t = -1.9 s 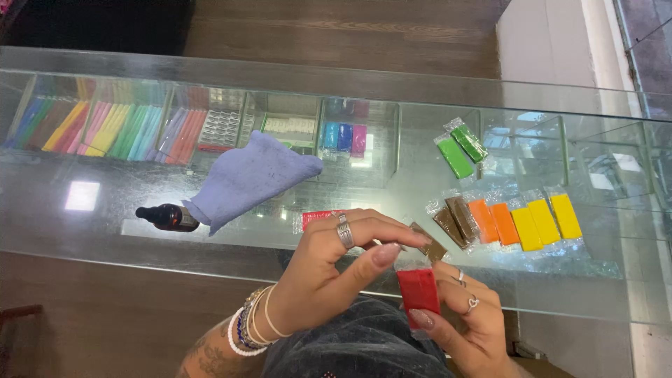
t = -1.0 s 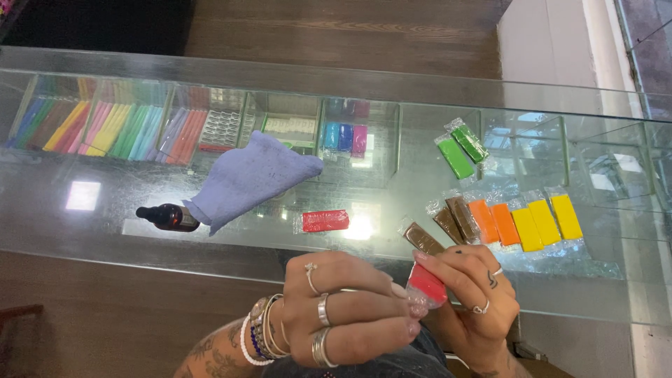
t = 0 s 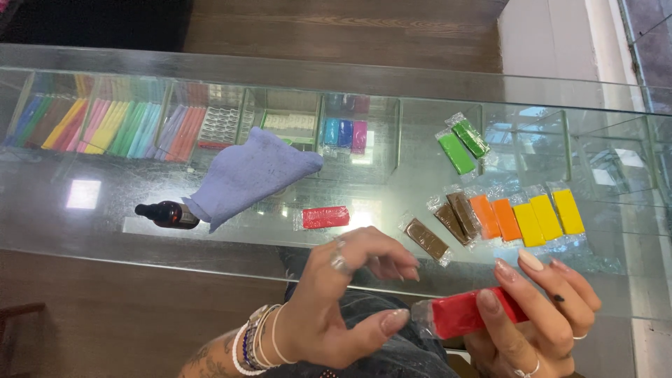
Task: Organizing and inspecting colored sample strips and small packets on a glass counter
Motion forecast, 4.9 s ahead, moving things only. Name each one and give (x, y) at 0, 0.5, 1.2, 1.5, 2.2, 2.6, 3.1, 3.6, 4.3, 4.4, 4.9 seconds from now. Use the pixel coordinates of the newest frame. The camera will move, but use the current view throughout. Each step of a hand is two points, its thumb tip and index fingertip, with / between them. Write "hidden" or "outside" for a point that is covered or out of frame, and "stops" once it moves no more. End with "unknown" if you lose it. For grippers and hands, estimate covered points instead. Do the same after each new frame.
red packet in clear wrapper: (472, 312) (471, 308) (464, 299) (449, 293) (436, 288) (463, 286) (411, 243) (417, 236) (425, 257) (427, 258) (439, 287)
left hand: (403, 312)/(411, 265) (428, 313)/(420, 302) (415, 283)/(416, 294) (424, 270)/(419, 285) (415, 268)/(388, 281) (431, 322)/(430, 314) (426, 279)/(431, 290) (420, 275)/(414, 299) (416, 285)/(387, 320) (419, 284)/(385, 319) (431, 315)/(392, 314)
right hand: (473, 308)/(485, 294) (490, 307)/(477, 301) (478, 289)/(467, 284) (459, 275)/(450, 281) (431, 305)/(451, 275) (476, 290)/(485, 244) (445, 276)/(462, 246) (421, 291)/(420, 268) (402, 290)/(376, 269) (400, 289)/(382, 279) (469, 273)/(411, 269)

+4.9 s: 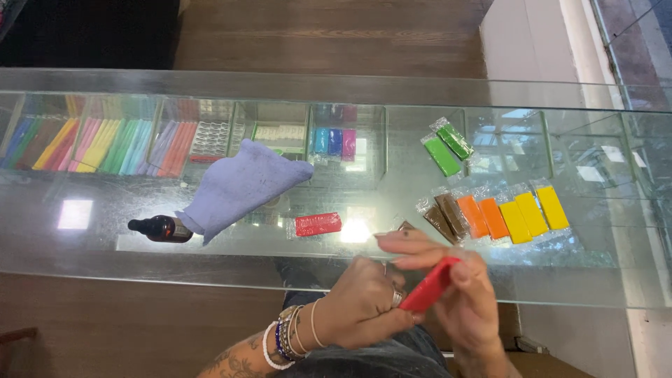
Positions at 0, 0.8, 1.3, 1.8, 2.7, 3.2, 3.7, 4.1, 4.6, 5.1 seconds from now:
red packet in clear wrapper: (428, 286) (422, 301) (419, 286) (415, 285) (413, 289) (413, 279) (425, 302) (431, 312) (438, 329) (434, 321)
left hand: (422, 314)/(385, 315) (412, 339)/(390, 361) (405, 314)/(385, 329) (403, 316)/(358, 335) (386, 317)/(345, 320) (370, 291)/(331, 291) (401, 324)/(403, 273) (399, 322)/(381, 292) (403, 339)/(367, 316) (386, 317)/(362, 307)
right hand: (454, 270)/(400, 269) (445, 265)/(459, 291) (440, 262)/(449, 273) (437, 251)/(441, 272) (443, 255)/(448, 283) (446, 286)/(452, 261) (459, 324)/(464, 311) (463, 334)/(481, 325) (474, 349)/(476, 334) (482, 335)/(467, 324)

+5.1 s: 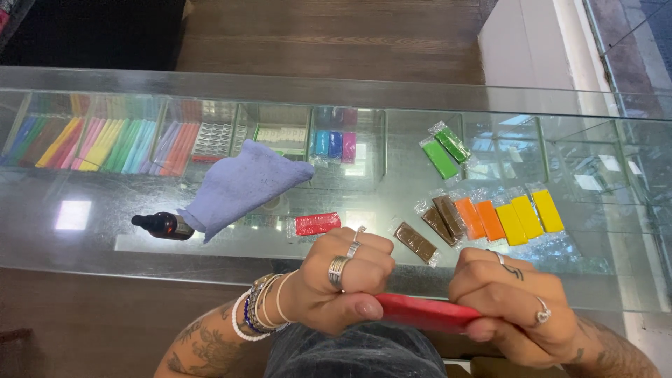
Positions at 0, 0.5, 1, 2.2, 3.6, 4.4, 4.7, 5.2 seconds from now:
red packet in clear wrapper: (426, 312) (425, 281) (394, 343) (398, 314) (419, 311) hidden hidden hidden
left hand: (379, 303)/(357, 299) (431, 311)/(432, 278) (444, 340)/(413, 330) (428, 343)/(398, 317) (396, 308)/(397, 283) (408, 317)/(392, 308) (410, 288)/(388, 289) (426, 307)/(390, 295)
right hand: (472, 326)/(458, 318) (464, 300)/(468, 312) (443, 324)/(456, 342) (442, 310)/(453, 332) (454, 331)/(462, 313) (405, 295)/(410, 282) (401, 306)/(424, 300) (413, 298)/(430, 299)

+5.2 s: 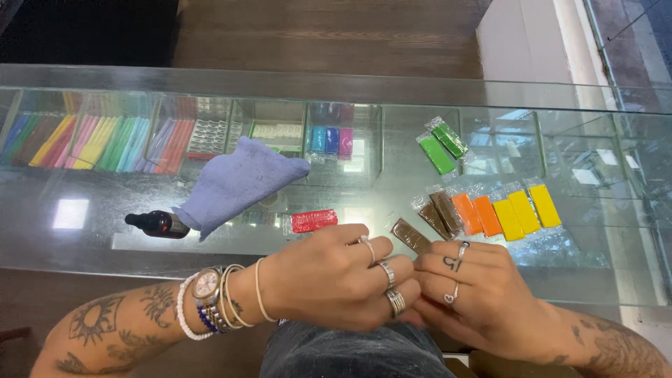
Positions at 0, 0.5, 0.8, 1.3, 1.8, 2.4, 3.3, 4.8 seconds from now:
red packet in clear wrapper: hidden hidden hidden hidden (404, 329) (401, 296) hidden (381, 307)
left hand: (423, 303)/(386, 291) (416, 359)/(386, 337) (411, 367)/(375, 344) (403, 338)/(370, 334) (391, 351)/(352, 328) (370, 295)/(368, 293) (396, 356)/(366, 328) (351, 332)/(328, 311)
right hand: (409, 293)/(427, 294) (412, 345)/(442, 341) (411, 347)/(438, 346) (395, 344)/(421, 342) (404, 336)/(395, 321) (412, 294)/(412, 275) (392, 309)/(381, 289) (426, 301)/(421, 284)

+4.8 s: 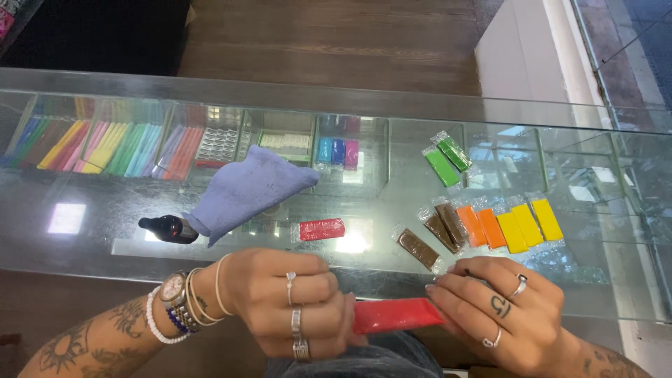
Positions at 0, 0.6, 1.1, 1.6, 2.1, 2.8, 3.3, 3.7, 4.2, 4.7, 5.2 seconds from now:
red packet in clear wrapper: (396, 314) (412, 330) (409, 332) (459, 298) (451, 315) (441, 321) (439, 296) (454, 285) (464, 267) (454, 270) (452, 264)
left hand: (369, 338)/(344, 317) (414, 329)/(382, 319) (397, 337)/(384, 320) (380, 297)/(378, 250) (436, 326)/(442, 296) (455, 340)/(449, 322) (442, 320)/(445, 271) (442, 296)/(441, 261) (455, 241)/(491, 212) (455, 256)/(479, 237) (456, 266)/(486, 244)
right hand: (439, 309)/(433, 293) (426, 333)/(448, 337) (444, 344)/(446, 343) (496, 337)/(506, 342) (475, 342)/(493, 319) (450, 345)/(468, 327) (447, 335)/(466, 317) (449, 306)/(433, 282) (461, 293)/(439, 294) (463, 276)/(430, 294) (453, 285)/(414, 255)

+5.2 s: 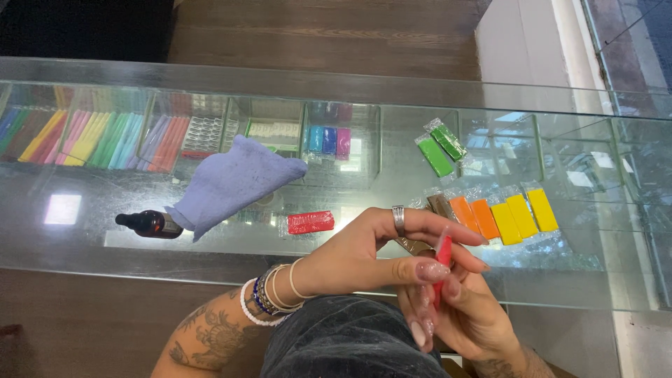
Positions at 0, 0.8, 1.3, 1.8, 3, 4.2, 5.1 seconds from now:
red packet in clear wrapper: (441, 268) (428, 267) (406, 257) hidden (359, 146) stops
red packet in clear wrapper: (311, 222) (311, 222) (311, 222) (311, 222) (311, 222) (326, 321) (379, 323)
left hand: (444, 271)/(478, 246) (422, 253)/(421, 254) (408, 264)/(406, 248) (304, 315)/(325, 311) (304, 273)/(313, 275) (311, 317)/(326, 306) (371, 340)/(358, 341)
right hand: (444, 285)/(405, 253) (408, 277)/(402, 270) (405, 282)/(409, 270) unknown

